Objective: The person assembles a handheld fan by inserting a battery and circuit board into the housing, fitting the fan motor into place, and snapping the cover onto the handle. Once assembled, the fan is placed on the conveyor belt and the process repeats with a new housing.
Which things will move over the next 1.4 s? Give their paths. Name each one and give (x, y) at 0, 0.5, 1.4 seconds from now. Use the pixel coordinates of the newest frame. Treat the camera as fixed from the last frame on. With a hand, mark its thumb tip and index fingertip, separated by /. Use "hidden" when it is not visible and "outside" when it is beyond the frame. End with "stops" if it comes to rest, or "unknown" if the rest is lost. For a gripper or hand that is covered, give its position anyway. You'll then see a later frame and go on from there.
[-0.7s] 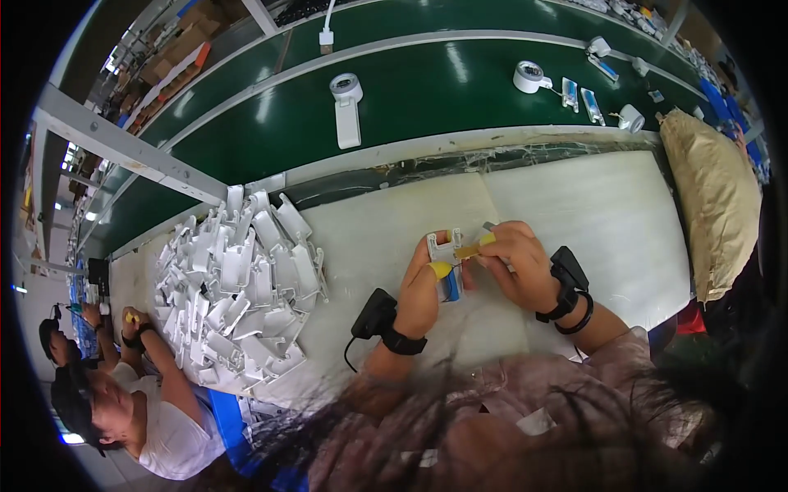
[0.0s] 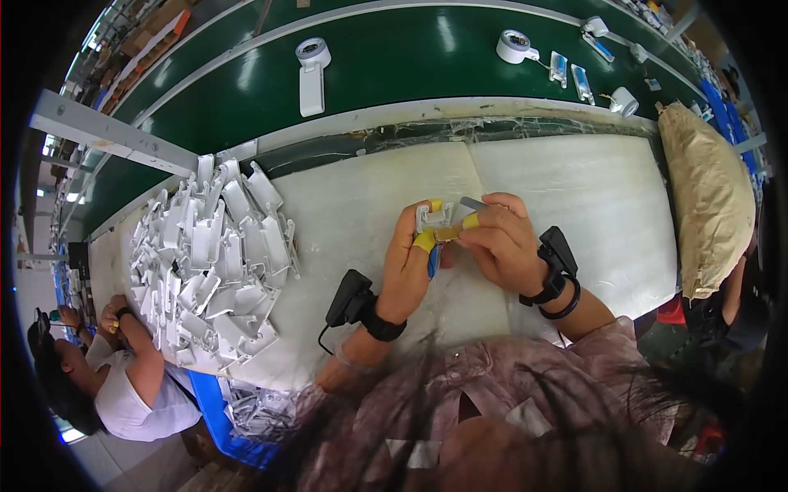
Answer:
left hand: (423, 236)/(432, 203) (431, 246)/(447, 214) (453, 261)/(450, 218)

